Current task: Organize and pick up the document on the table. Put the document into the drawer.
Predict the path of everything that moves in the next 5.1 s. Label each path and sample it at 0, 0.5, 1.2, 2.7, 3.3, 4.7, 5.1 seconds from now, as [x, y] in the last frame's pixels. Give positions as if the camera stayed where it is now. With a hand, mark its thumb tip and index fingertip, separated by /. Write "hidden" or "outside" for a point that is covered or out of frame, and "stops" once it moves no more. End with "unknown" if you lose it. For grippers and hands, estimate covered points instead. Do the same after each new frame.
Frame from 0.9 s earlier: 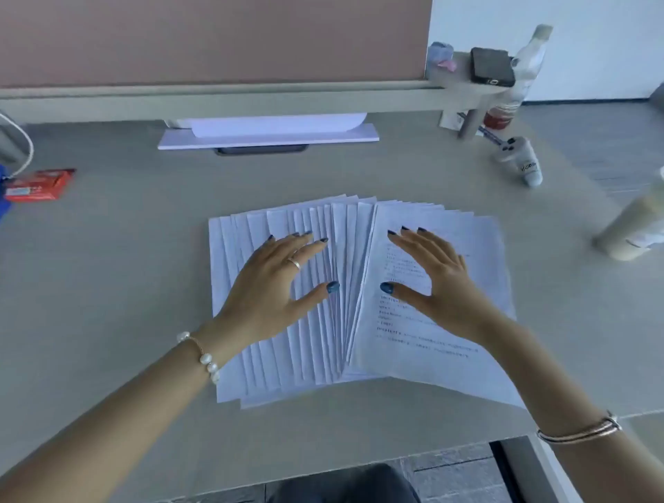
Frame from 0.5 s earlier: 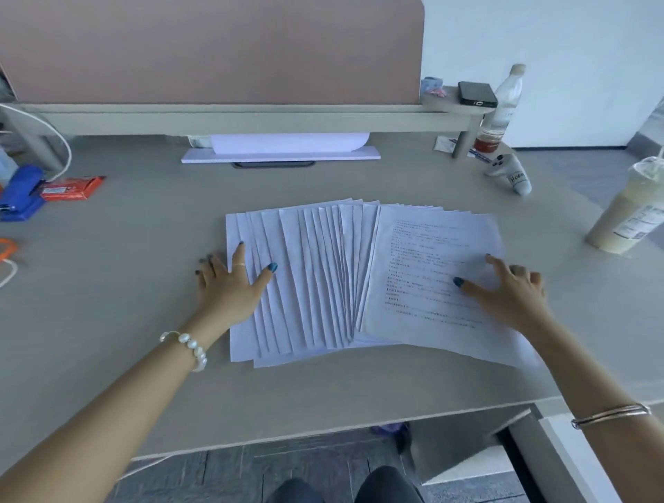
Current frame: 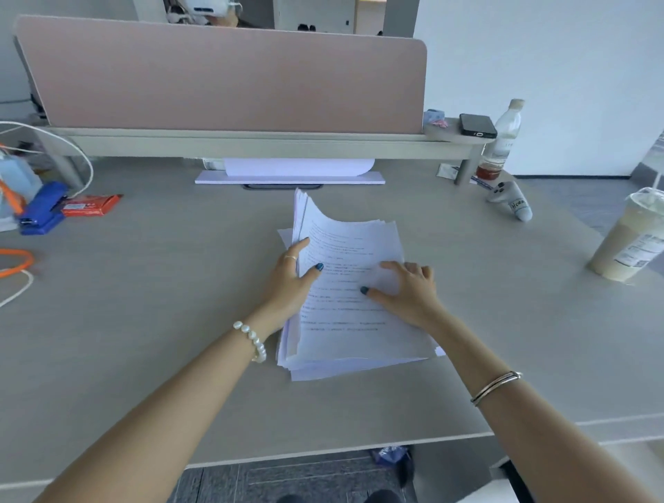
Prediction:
stack of white printed papers: [351, 292] [340, 300] [365, 165] outside outside outside outside
left hand: [321, 264]/[310, 237] [302, 271]/[296, 271] [311, 192]/[301, 157] outside outside outside outside
right hand: [364, 287]/[381, 262] [363, 296]/[377, 264] [401, 202]/[411, 185] outside outside outside outside

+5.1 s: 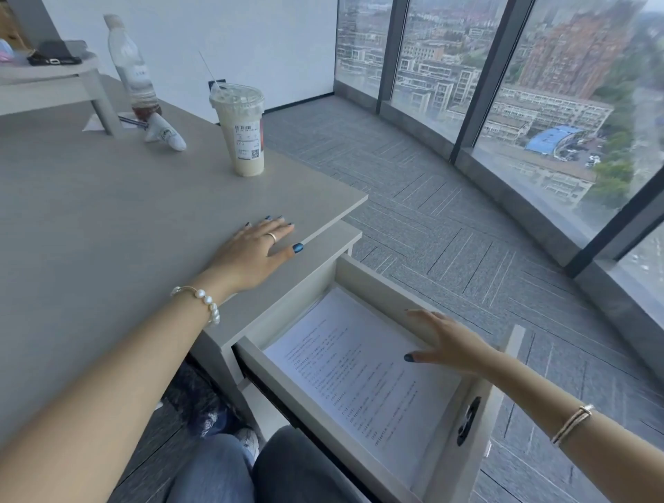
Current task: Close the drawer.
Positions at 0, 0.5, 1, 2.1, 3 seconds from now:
light gray drawer with lock: [382, 382] [377, 391] [363, 379] [298, 306] [297, 309]
right hand: [404, 357]/[406, 308] [487, 453]/[489, 353] [446, 418]/[456, 333] [309, 298]/[354, 247] [295, 270]/[325, 220]

